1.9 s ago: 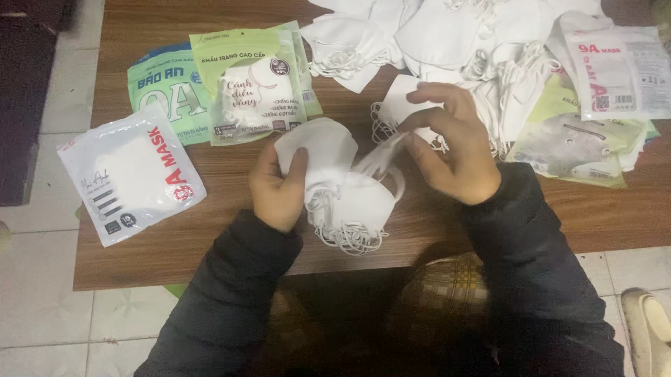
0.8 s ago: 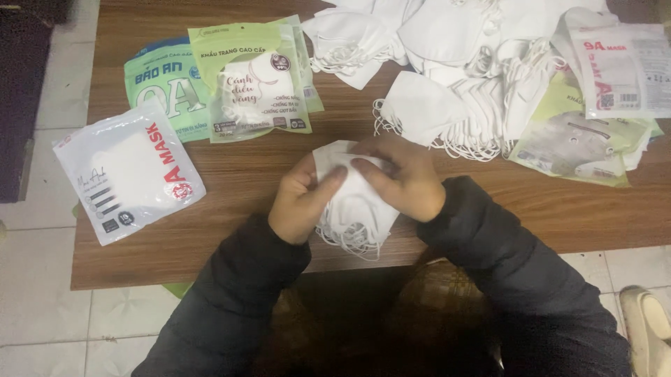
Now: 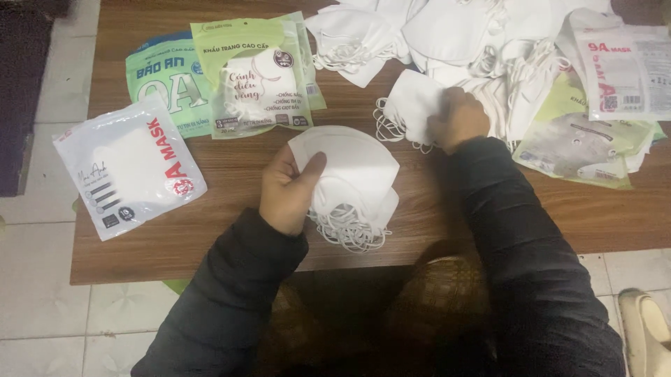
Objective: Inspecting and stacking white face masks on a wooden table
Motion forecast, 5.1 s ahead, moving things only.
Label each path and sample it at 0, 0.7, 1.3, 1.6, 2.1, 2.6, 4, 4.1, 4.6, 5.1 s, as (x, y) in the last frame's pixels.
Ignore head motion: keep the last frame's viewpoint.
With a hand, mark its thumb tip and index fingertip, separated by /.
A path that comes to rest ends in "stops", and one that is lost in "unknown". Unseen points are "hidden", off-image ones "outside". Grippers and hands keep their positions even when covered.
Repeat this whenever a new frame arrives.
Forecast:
stack of white face masks: (366, 214) (366, 214) (366, 214) (366, 214) (366, 214) (360, 219) (442, 199) stops
stack of white face masks: (346, 168) (348, 169) (341, 163) (318, 141) (344, 165) (315, 147) (329, 162) (330, 163) (324, 157) (324, 156)
white face mask: (414, 105) (419, 106) (426, 109) (390, 134) (352, 185) hidden hidden hidden hidden hidden
white face mask: hidden hidden hidden hidden (421, 106) (421, 106) (421, 106) (420, 105) (386, 171) (365, 180)
left hand: (324, 151)/(320, 140) (328, 151)/(324, 143) (323, 159)/(329, 144) (326, 161)/(309, 132) (366, 181)/(365, 166) (306, 149)/(303, 137) (324, 153)/(324, 146) (324, 153)/(324, 148) (318, 148)/(318, 145) (316, 144)/(315, 140)
right hand: (436, 118)/(449, 96) (438, 116)/(454, 79) (428, 106)/(435, 82) (413, 133)/(404, 118) (358, 166)/(352, 156) (329, 226)/(336, 200) (448, 114)/(451, 100) (446, 111)/(447, 103) (398, 152)/(384, 140) (363, 185)/(349, 173)

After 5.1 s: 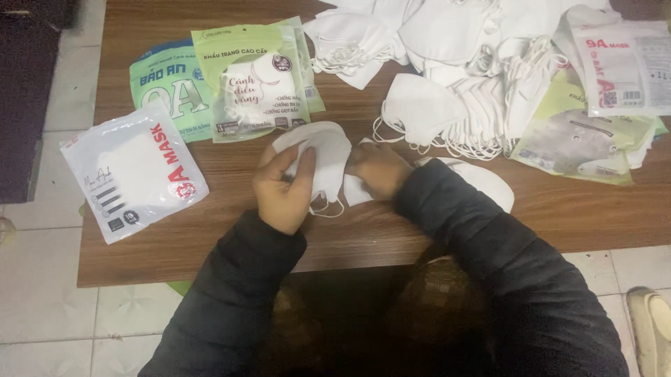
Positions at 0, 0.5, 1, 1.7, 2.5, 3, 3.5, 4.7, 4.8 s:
stack of white face masks: (320, 157) (316, 154) (311, 153) (315, 158) (332, 168) (338, 176) (338, 174) stops
white face mask: (360, 180) (370, 189) (390, 199) (370, 193) (359, 187) hidden hidden hidden hidden
small bunch of white face masks: (416, 106) (416, 106) (416, 106) (416, 106) (416, 106) (416, 106) (412, 105) (378, 110) (375, 109)
left hand: (312, 146)/(310, 142) (306, 147)/(305, 141) (301, 145)/(301, 140) (304, 145)/(307, 141) (341, 164)/(346, 160) (330, 156)/(333, 156) (327, 156)/(331, 156) stops
right hand: (361, 186)/(347, 175) (354, 177)/(356, 169) (380, 184)/(368, 174) (377, 164)/(367, 159) (358, 161)/(354, 156) (425, 118)/(433, 83) (424, 126)/(445, 82) (394, 118)/(394, 104) (387, 112)/(387, 97)

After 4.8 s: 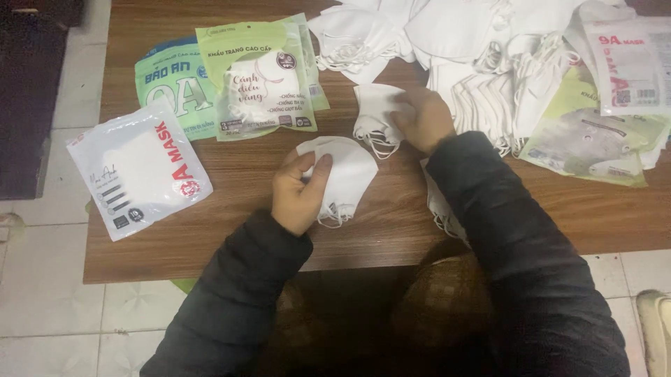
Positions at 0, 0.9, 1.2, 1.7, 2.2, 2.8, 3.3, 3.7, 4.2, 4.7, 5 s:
stack of white face masks: (340, 172) (341, 177) (339, 177) (322, 171) (335, 177) (332, 176) (373, 204) (384, 212) stops
stack of white face masks: hidden hidden hidden hidden hidden hidden hidden hidden (324, 163) (348, 166) (347, 164)
white face mask: hidden (379, 111) (379, 112) (363, 130) (346, 169) hidden hidden hidden hidden hidden hidden
white face mask: hidden hidden hidden hidden (379, 110) (379, 110) (379, 110) (380, 101) (369, 153) (352, 168) hidden
left hand: (328, 156)/(332, 157) (326, 157)/(331, 158) (325, 157)/(331, 157) (307, 147)/(314, 150) (311, 148)/(321, 152) (321, 155)/(324, 154) (366, 176)/(367, 174) (375, 177)/(376, 176) (317, 144)/(322, 142) (323, 146)/(330, 141) (322, 145)/(327, 139)
right hand: (392, 112)/(392, 97) (396, 120)/(401, 99) (401, 117)/(400, 105) (383, 112)/(383, 112) (355, 151)/(356, 151) (360, 138)/(358, 132) (381, 131)/(396, 95) (404, 93)/(407, 90) (380, 127)/(382, 121) (360, 143)/(362, 141) (367, 124)/(367, 128)

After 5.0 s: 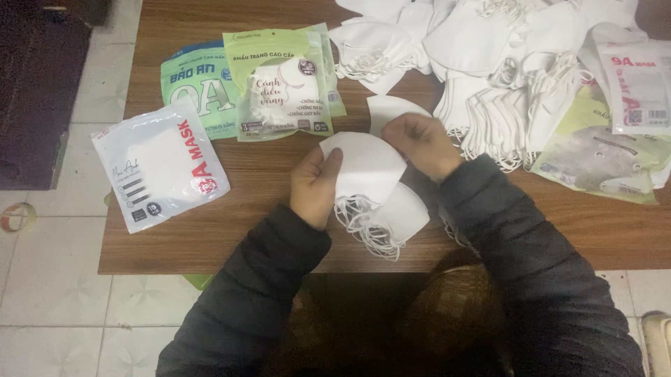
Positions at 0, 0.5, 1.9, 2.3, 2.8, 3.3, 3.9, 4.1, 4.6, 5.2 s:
stack of white face masks: (363, 168) (359, 166) (352, 165) (353, 164) (354, 164) (355, 165) (354, 165) (353, 165) (353, 169) (334, 161)
white face mask: (396, 112) (391, 116) (360, 165) hidden hidden hidden hidden hidden hidden hidden
white face mask: hidden hidden (405, 109) (397, 109) (397, 111) (398, 132) (400, 112) (408, 120) (365, 168) hidden
left hand: (340, 148)/(344, 143) (334, 146)/(339, 142) (329, 145)/(332, 138) (327, 143)/(331, 138) (329, 144)/(333, 139) (329, 145)/(334, 140) (329, 144)/(333, 139) (327, 144)/(331, 139) (330, 145)/(335, 140) (310, 143)/(308, 137)
right hand: (383, 131)/(383, 134) (399, 125)/(409, 98) (363, 151)/(367, 149) (400, 112)/(410, 96) (394, 127)/(403, 113) (397, 132)/(408, 105) (412, 107)/(417, 102) (401, 113)/(405, 94) (351, 159)/(357, 149) (382, 159)/(379, 158)

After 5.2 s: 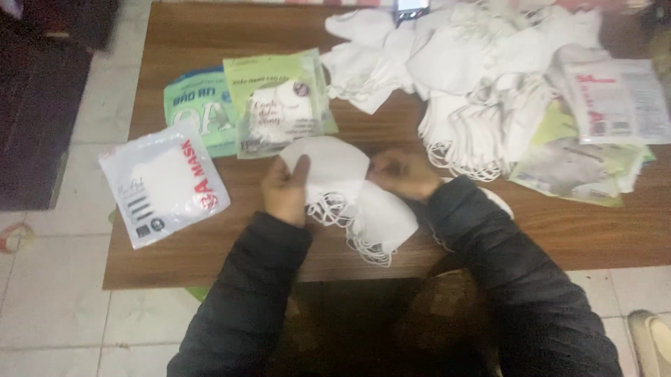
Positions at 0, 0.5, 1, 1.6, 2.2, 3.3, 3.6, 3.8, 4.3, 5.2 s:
stack of white face masks: (385, 220) (386, 226) (408, 221) hidden hidden hidden hidden hidden hidden hidden
stack of white face masks: (327, 169) (325, 166) (350, 168) (371, 183) (367, 181) (375, 194) (374, 194) (376, 193) (366, 191) (371, 189)
white face mask: hidden hidden hidden (457, 145) (461, 148) (378, 197) hidden hidden hidden hidden
white face mask: hidden hidden hidden hidden hidden (472, 124) (472, 124) (472, 124) (464, 126) (393, 163)
left hand: (305, 153)/(303, 147) (305, 149)/(298, 143) (329, 151)/(322, 142) (349, 169)/(355, 158) (350, 170)/(352, 158) (362, 176)/(363, 173) (360, 173)/(358, 172) (360, 171)/(360, 170) (351, 169)/(350, 169) (364, 168)/(376, 171)
right hand: (372, 166)/(370, 165) (365, 217)/(366, 184) (383, 207)/(382, 185) (471, 143)/(481, 131) (487, 137)/(483, 136) (405, 150)/(404, 142) (469, 147)/(482, 128) (472, 148)/(482, 134) (472, 130)/(475, 124) (383, 171)/(384, 162)

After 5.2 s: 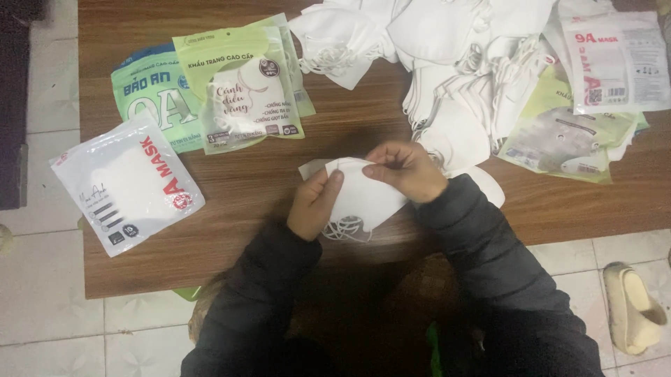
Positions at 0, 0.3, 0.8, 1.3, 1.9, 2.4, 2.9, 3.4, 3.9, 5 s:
stack of white face masks: (351, 195) (353, 197) (353, 189) (355, 189) (347, 186) (341, 188) (346, 196) (313, 162) (324, 167) (338, 181)
white face mask: (456, 134) (456, 134) (456, 134) (450, 138) (422, 158) (365, 206) (358, 202) hidden hidden hidden
white face mask: hidden hidden hidden hidden (404, 128) (380, 140) (380, 140) (379, 148) (372, 159) (365, 187)
left hand: (342, 174)/(355, 174) (344, 178)/(355, 180) (333, 167)/(347, 172) (331, 165)/(343, 169) (324, 165)/(335, 169) (332, 167)/(345, 165) (325, 164)/(352, 173) (279, 145)/(285, 139) (288, 148)/(293, 143) (316, 157)/(324, 152)
right hand: (363, 174)/(364, 163) (359, 178)/(359, 168) (451, 120)/(455, 109) (467, 132)/(474, 118) (413, 127)/(428, 120) (364, 178)/(367, 172) (355, 178)/(359, 171) (393, 143)/(395, 131) (373, 149)/(363, 133) (357, 173)/(355, 169)

